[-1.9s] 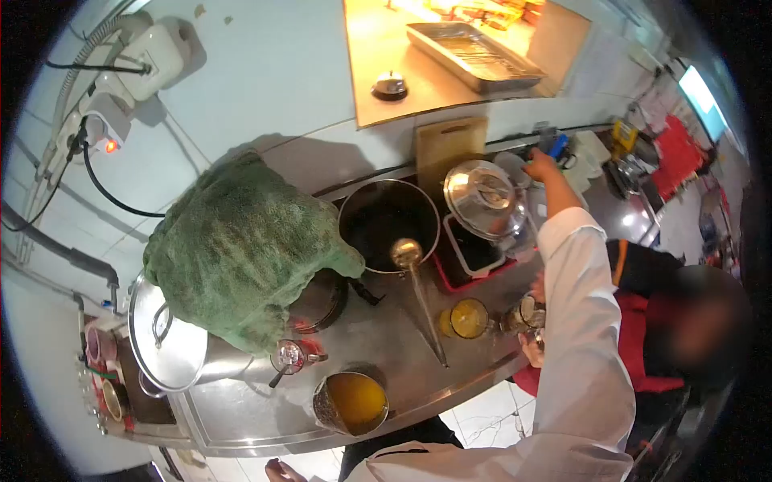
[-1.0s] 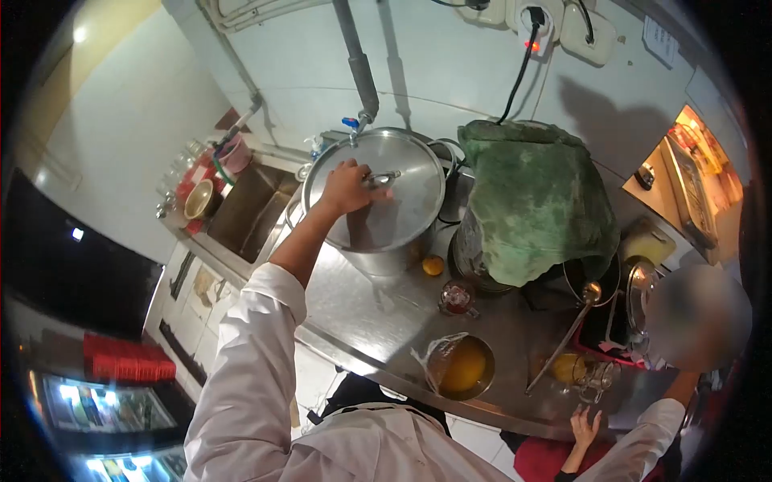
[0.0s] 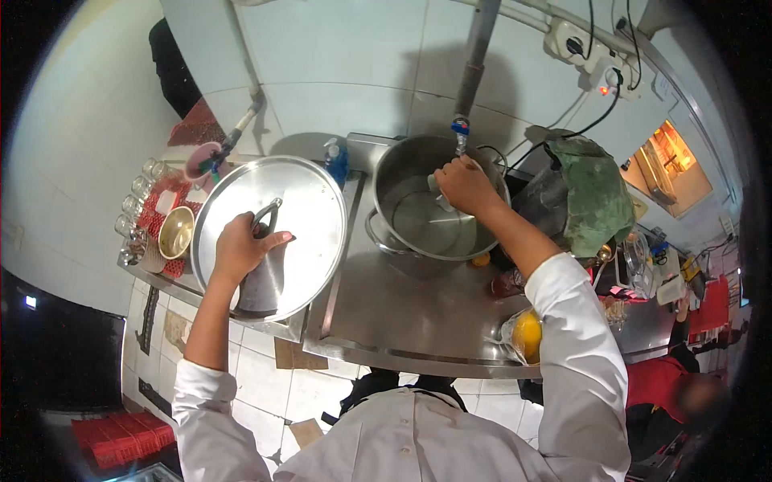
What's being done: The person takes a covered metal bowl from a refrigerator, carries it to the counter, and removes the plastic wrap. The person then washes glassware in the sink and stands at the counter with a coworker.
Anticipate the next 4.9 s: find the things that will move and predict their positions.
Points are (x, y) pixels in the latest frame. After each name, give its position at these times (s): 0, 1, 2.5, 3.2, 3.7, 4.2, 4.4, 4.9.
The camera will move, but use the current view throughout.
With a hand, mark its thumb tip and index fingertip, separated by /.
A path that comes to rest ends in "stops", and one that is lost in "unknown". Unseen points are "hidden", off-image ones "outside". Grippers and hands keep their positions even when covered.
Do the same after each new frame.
large steel pot lid: (269, 236) (332, 181) (443, 192) stops
translucent plastic measuring jug: (446, 192) (470, 194) (613, 340) (613, 333) stops
left hand: (290, 240)/(256, 238) (360, 188)/(321, 177) (470, 202)/(442, 189) stops
right hand: (442, 182)/(447, 181) (495, 180)/(489, 188) (629, 345)/(619, 350) (631, 332)/(623, 341) (632, 330)/(627, 339) stops

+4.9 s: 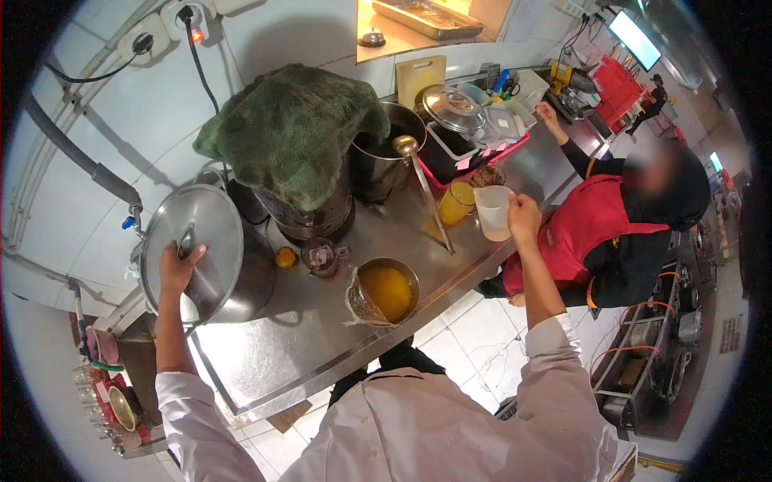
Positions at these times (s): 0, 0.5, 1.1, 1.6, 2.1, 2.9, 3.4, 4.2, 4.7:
large steel pot lid: (192, 252) (192, 252) (190, 253) (184, 255) (141, 353) (141, 373) (141, 361) (153, 373) (153, 347)
translucent plastic measuring jug: (493, 212) (494, 212) (494, 209) (489, 226) (264, 285) (193, 256) (218, 241) (172, 278) (189, 307)
left hand: (203, 247)/(183, 255) (203, 247)/(182, 256) (204, 248)/(183, 256) (197, 249)/(174, 259) (155, 349)/(138, 361) (145, 374)/(136, 385) (147, 361)/(136, 371) (165, 364)/(152, 366) (167, 338)/(152, 343)
right hand: (512, 192)/(515, 205) (513, 190)/(516, 204) (514, 189)/(517, 202) (525, 218)/(516, 221) (333, 223)/(328, 234) (188, 255)/(190, 244) (198, 273)/(198, 264) (183, 254)/(183, 249) (231, 273)/(241, 273)

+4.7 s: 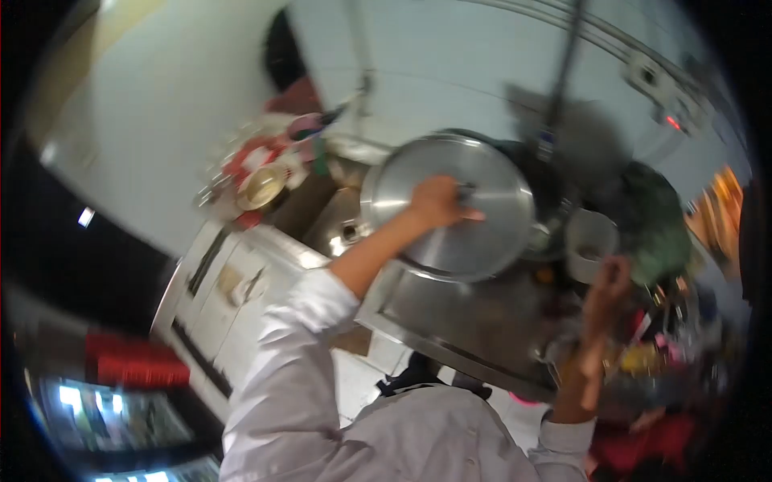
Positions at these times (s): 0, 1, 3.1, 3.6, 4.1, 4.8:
large steel pot lid: (451, 207) (520, 196) stops
translucent plastic measuring jug: (591, 245) (588, 376) (615, 340) stops
white cutlery holder with spoons: hidden hidden (210, 199) hidden hidden (302, 303)
left hand: (482, 220)/(447, 204) (530, 207)/(507, 186) (207, 196)/(213, 196) unknown
right hand: (611, 258)/(606, 263) (577, 393)/(569, 394) (453, 326)/(462, 322) unknown

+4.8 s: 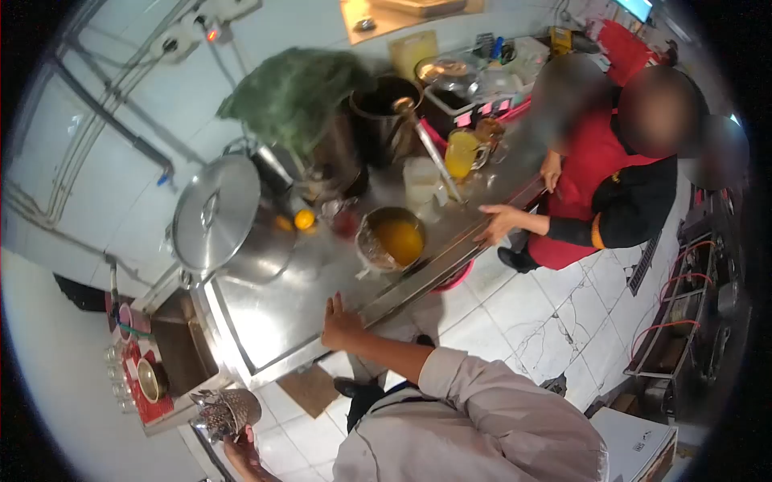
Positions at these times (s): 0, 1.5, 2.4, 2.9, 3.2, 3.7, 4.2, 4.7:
white cutlery holder with spoons: (228, 413) (287, 346) (477, 327) (527, 247) (526, 241) (533, 209) (536, 198) (548, 183)
left hand: (223, 433)/(229, 424) (286, 371)/(298, 363) (449, 335)/(455, 330) (515, 263)/(501, 246) (499, 272)/(486, 264) (345, 288)/(315, 277) (349, 288)/(325, 280) (364, 294)/(345, 288)
right hand: (328, 332)/(333, 298) (362, 340)/(366, 318) (499, 346)/(488, 337) (541, 268)/(532, 262) (547, 251)/(536, 252) (555, 219)/(546, 225) (554, 211)/(541, 218) (560, 199)/(548, 202)

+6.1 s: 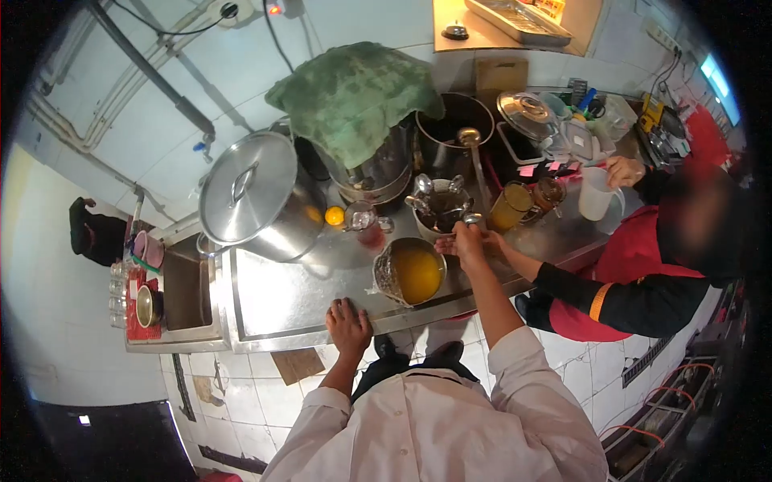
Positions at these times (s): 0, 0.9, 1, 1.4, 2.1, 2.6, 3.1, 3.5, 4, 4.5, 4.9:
glass mug with red drink residue: (365, 224) (365, 224) (365, 224) (365, 224) (365, 224) (363, 225) (355, 247) (355, 245) (352, 236) (348, 229) (300, 279)
left hand: (363, 312)/(346, 299) (355, 304)/(342, 292) (354, 304)/(342, 292) (353, 307)/(341, 293) (355, 298)/(341, 281) (371, 237)/(350, 211) (371, 254)/(346, 236) (374, 252)/(356, 232) (366, 242)/(344, 220) (361, 241)/(340, 223) (316, 283)/(294, 269)
right hand: (455, 226)/(452, 230) (474, 337)/(472, 339) (469, 339)/(467, 339) (445, 321)/(444, 324) (436, 326)/(435, 327) (467, 350)/(466, 350) (483, 353)/(481, 352) (485, 352)/(484, 352) (484, 352)/(484, 353) (479, 347)/(478, 347) (473, 346)/(472, 346)

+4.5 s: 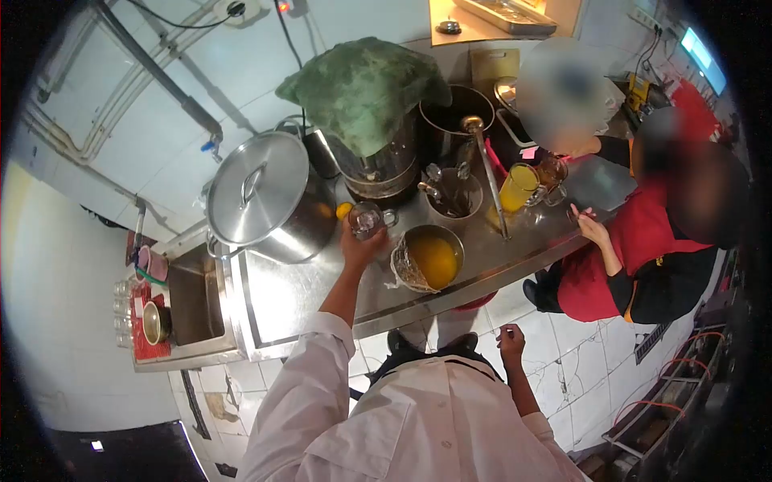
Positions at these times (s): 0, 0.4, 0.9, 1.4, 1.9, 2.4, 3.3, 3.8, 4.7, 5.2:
glass mug with red drink residue: (365, 221) (321, 274) (293, 290) (293, 289) (293, 289) (293, 289) (293, 289) (309, 285) (192, 301) (215, 305)
left hand: (381, 231)/(358, 215) (339, 277)/(315, 264) (304, 296)/(277, 283) (287, 303)/(262, 290) (264, 287)/(263, 286) (263, 286)/(262, 283) (190, 349)/(194, 351) (126, 282)/(130, 286) (134, 290)/(126, 288) (220, 421)/(217, 421)
right hand: (503, 328)/(501, 329) (496, 328)/(495, 329) (463, 322)/(463, 320) (458, 329)/(460, 328) (458, 322)/(461, 319) (461, 333)/(461, 332) (366, 314)/(368, 314) (321, 266)/(328, 266) (197, 291)/(201, 292) (212, 305)/(217, 300)

